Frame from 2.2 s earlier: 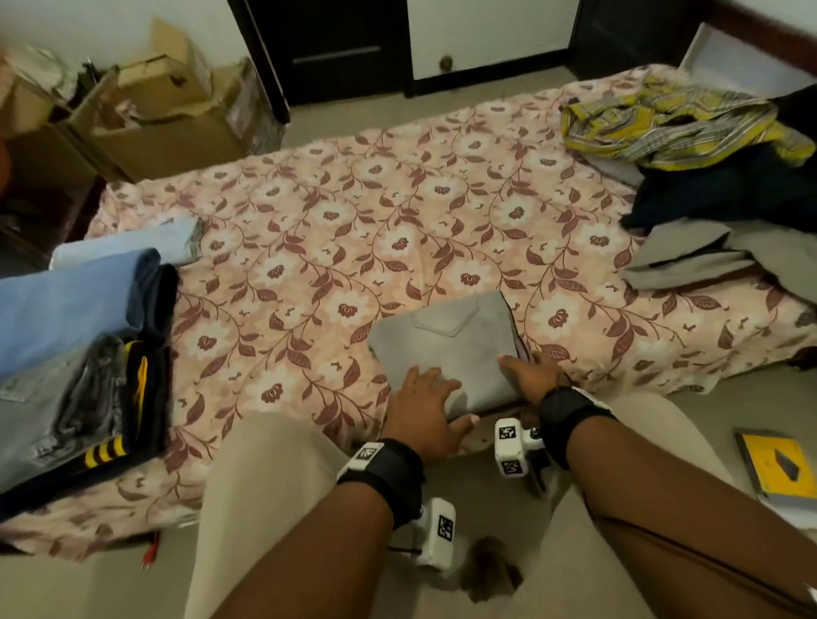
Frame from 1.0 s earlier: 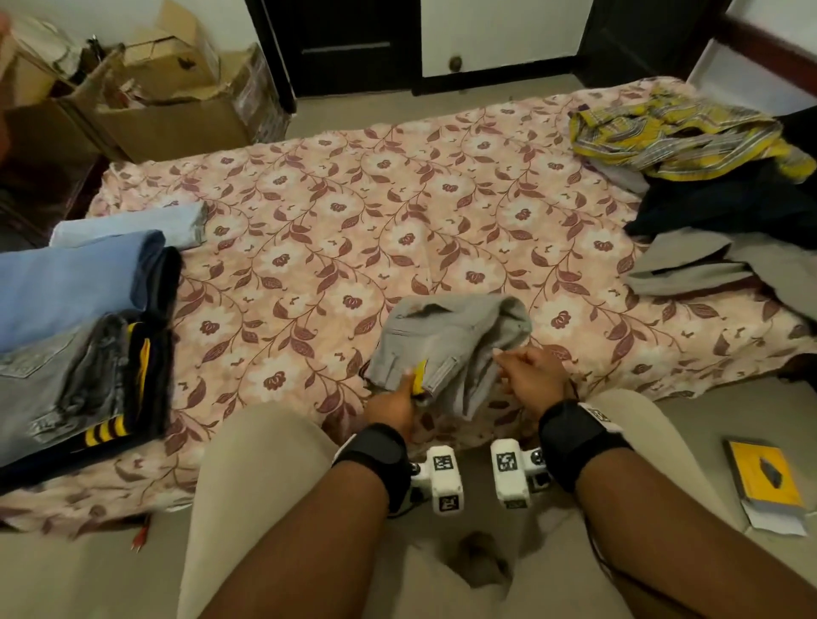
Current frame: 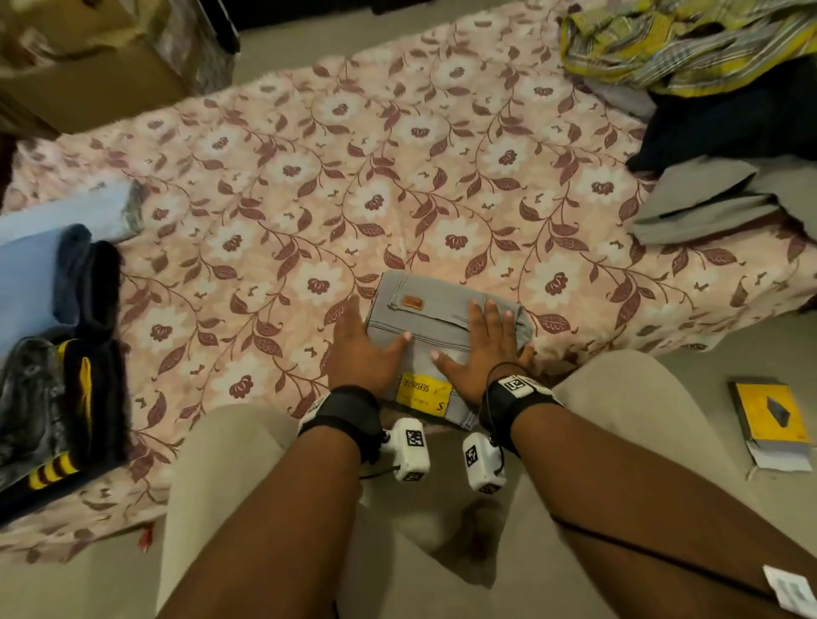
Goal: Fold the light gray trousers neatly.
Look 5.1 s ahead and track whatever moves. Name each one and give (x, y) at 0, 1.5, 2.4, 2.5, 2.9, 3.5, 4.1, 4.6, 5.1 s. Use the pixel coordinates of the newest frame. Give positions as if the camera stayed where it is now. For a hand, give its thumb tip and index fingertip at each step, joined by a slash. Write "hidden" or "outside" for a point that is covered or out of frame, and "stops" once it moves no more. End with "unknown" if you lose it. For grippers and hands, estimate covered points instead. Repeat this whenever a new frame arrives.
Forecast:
light gray trousers: (440, 338) (409, 334) (409, 332) (408, 333) (410, 327) (410, 324) (411, 317) (415, 320) (404, 341)
left hand: (406, 331)/(360, 297) (357, 388)/(356, 389) (365, 401)/(355, 417) (367, 402)/(353, 409) (309, 300)/(308, 309) (310, 295)/(315, 315) (415, 330)/(391, 285) (425, 339)/(392, 290) (369, 401)/(346, 381)
right hand: (434, 353)/(474, 303) (517, 333)/(518, 337) (508, 348)/(504, 358) (505, 352)/(502, 363) (475, 260)/(480, 271) (456, 246)/(462, 261) (403, 311)/(425, 259) (413, 308)/(439, 252) (438, 346)/(451, 335)

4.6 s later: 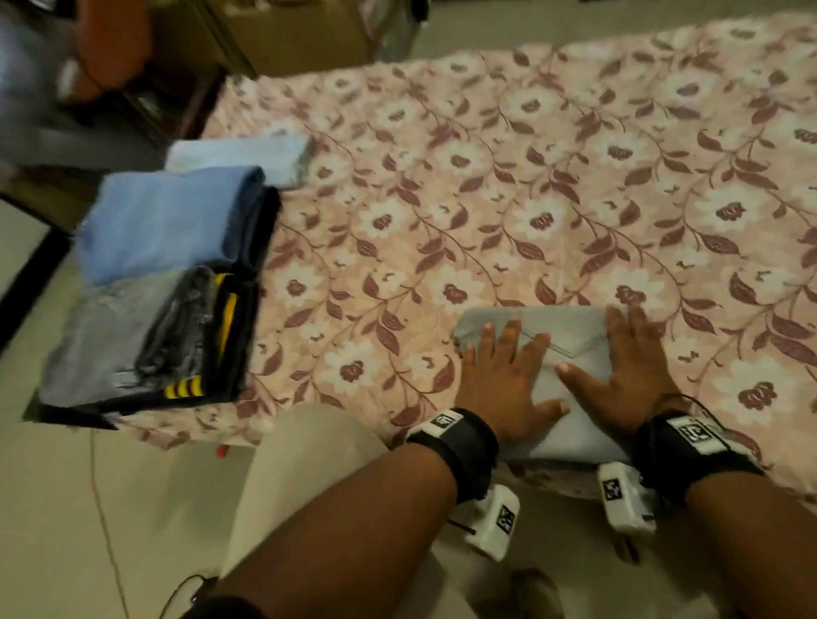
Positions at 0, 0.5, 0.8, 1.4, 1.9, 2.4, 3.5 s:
light gray trousers: (559, 376) outside hidden hidden (25, 128) (121, 183) (162, 182)
left hand: (566, 404)/(542, 333) (508, 476)/(470, 423) (496, 483)/(491, 474) (233, 381)/(292, 354) (88, 162)/(97, 156) (147, 224)/(148, 225) (257, 234)/(209, 175)
right hand: (562, 363)/(615, 308) (596, 432)/(599, 411) (586, 442)/(582, 395) (351, 408)/(386, 351) (322, 320)/(342, 323) (332, 334)/(338, 347) (325, 325)/(326, 342)

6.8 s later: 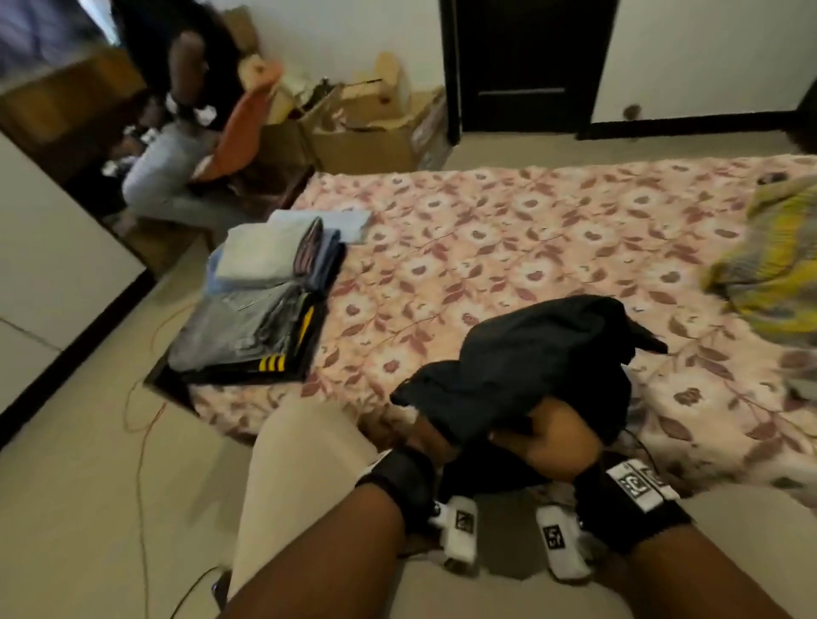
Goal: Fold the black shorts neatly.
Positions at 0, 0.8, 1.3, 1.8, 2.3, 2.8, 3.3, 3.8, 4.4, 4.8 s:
black shorts: (530, 376) (498, 368) (483, 372) (518, 386) (596, 173) (607, 210) (602, 472) outside outside outside
left hand: (456, 417)/(458, 402) (467, 414)/(444, 384) (418, 403)/(391, 352) (442, 373)/(447, 367) (356, 52)/(343, 52) (313, 25)/(320, 4) (654, 233)/(643, 272) (618, 360)/(609, 356) outside outside
right hand: (480, 419)/(483, 402) (471, 390)/(467, 373) (477, 401)/(484, 376) (608, 306)/(618, 303) outside outside (619, 276)/(666, 232) unknown

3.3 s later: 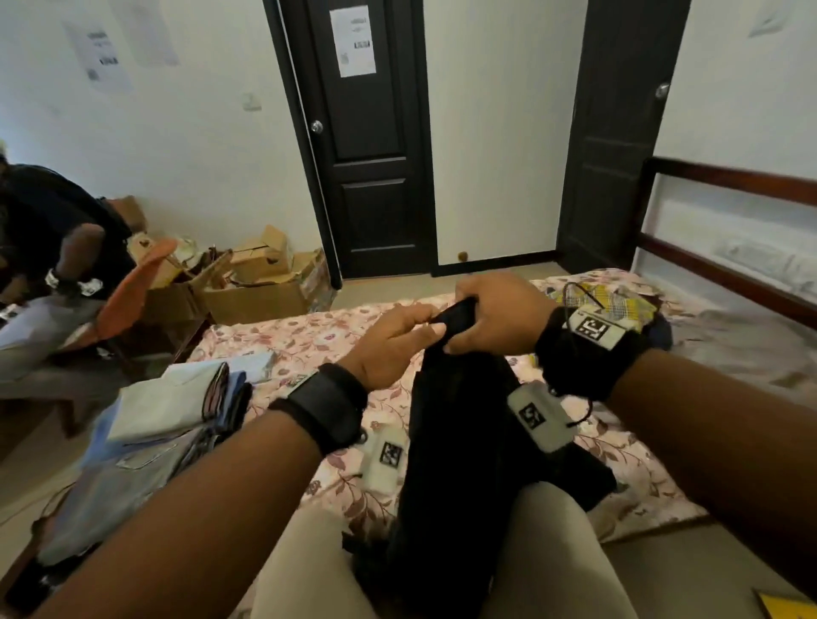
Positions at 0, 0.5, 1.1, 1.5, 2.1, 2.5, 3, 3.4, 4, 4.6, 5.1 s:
black shorts: (462, 459) (581, 384) (592, 336) (510, 308) (519, 327) (497, 336) (498, 446) (515, 391) (581, 279) (473, 388) (434, 429)
left hand: (445, 325)/(450, 344) (465, 403)/(459, 402) (446, 224)/(455, 228) (411, 177)/(388, 184) (352, 240)/(328, 240) (451, 247)/(436, 255) (510, 378)/(506, 358) (512, 315)/(480, 263) (545, 355)/(542, 325) (371, 325)/(376, 328) (365, 455)/(367, 462)
right hand: (441, 348)/(454, 324) (624, 202)/(681, 166) outside (729, 225)/(810, 227) (725, 192)/(704, 183) (592, 250)/(589, 245) (523, 379)/(512, 345) (515, 298)/(515, 288) (569, 147)/(589, 131) (587, 325)/(607, 339) (536, 451)/(556, 473)

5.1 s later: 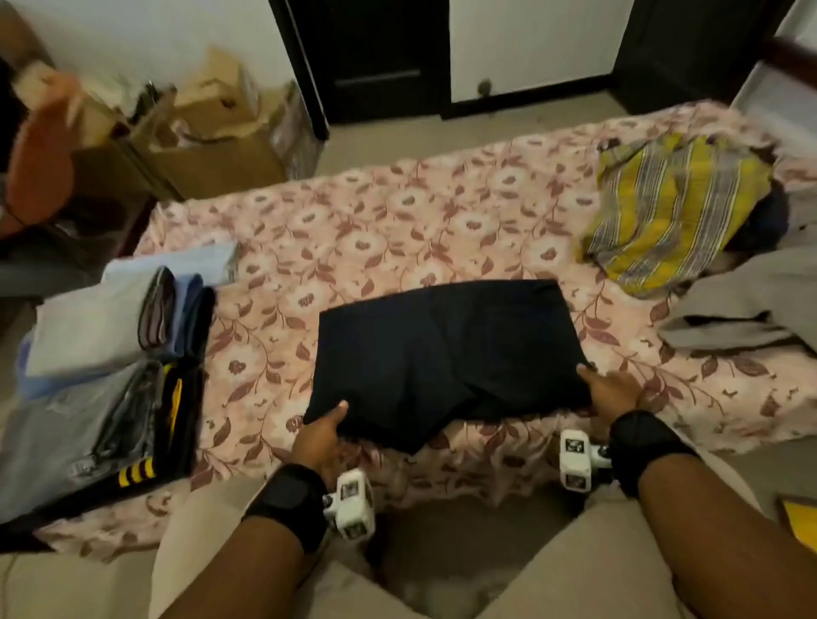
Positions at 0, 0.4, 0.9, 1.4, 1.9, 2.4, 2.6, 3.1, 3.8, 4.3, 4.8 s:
black shorts: (444, 357) (447, 354) (452, 366) (453, 368) (454, 368) (459, 373) (461, 375) (447, 370) (447, 366) (445, 364) (449, 346)
left hand: (353, 409)/(357, 414) (326, 398)/(331, 405) (415, 446)/(410, 462) (336, 391)/(334, 406) (325, 411)/(320, 419) (332, 317)/(319, 314) (329, 312)/(325, 320) (432, 344)/(424, 310) (401, 405)/(368, 360) (435, 481)/(432, 430) (388, 396)/(396, 392)
right hand: (572, 378)/(591, 395) (588, 372)/(596, 382) (597, 397)/(601, 391) (577, 387)/(594, 395) (559, 349)/(596, 356) (547, 289)/(553, 264) (555, 290)/(567, 302) (431, 344)/(455, 297) (473, 379)/(491, 337) (528, 426)/(541, 366) (594, 380)/(589, 372)

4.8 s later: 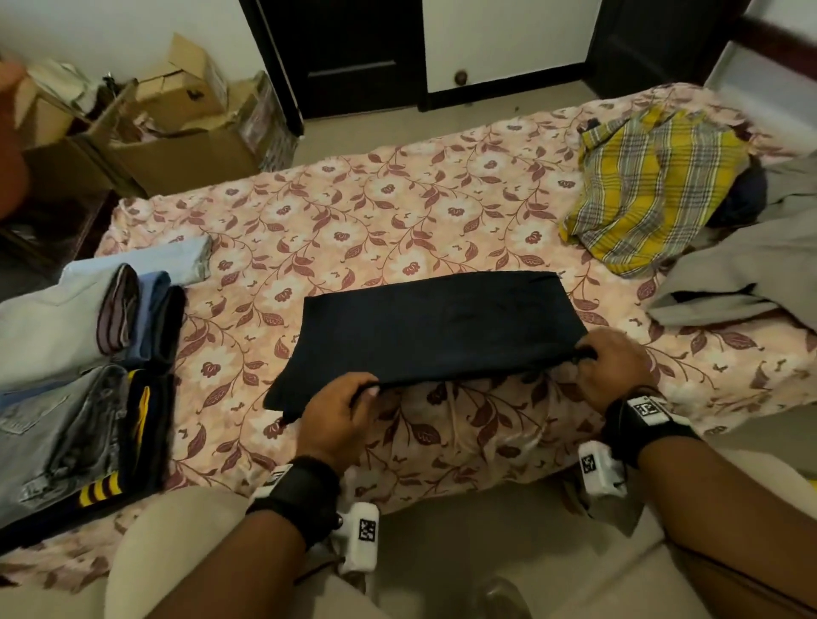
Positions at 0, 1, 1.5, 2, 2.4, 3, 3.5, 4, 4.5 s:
black shorts: (434, 332) (440, 364) (432, 362) (447, 359) (441, 363) (426, 370) (482, 355) (489, 356) (493, 362)
left hand: (371, 388)/(379, 384) (419, 400)/(407, 352) (402, 342)/(394, 304) (364, 314)/(334, 295) (386, 413)/(362, 377) (313, 403)/(309, 419) (468, 383)/(468, 375) (470, 423)/(450, 376) (462, 370)/(462, 301)
right hand: (585, 360)/(580, 351) (446, 375)/(460, 327) (407, 360)/(430, 306) (480, 329)/(518, 288) (458, 402)/(469, 356) (515, 390)/(522, 374) (480, 376)/(476, 406) (484, 411)/(484, 394) (481, 402)/(496, 373)

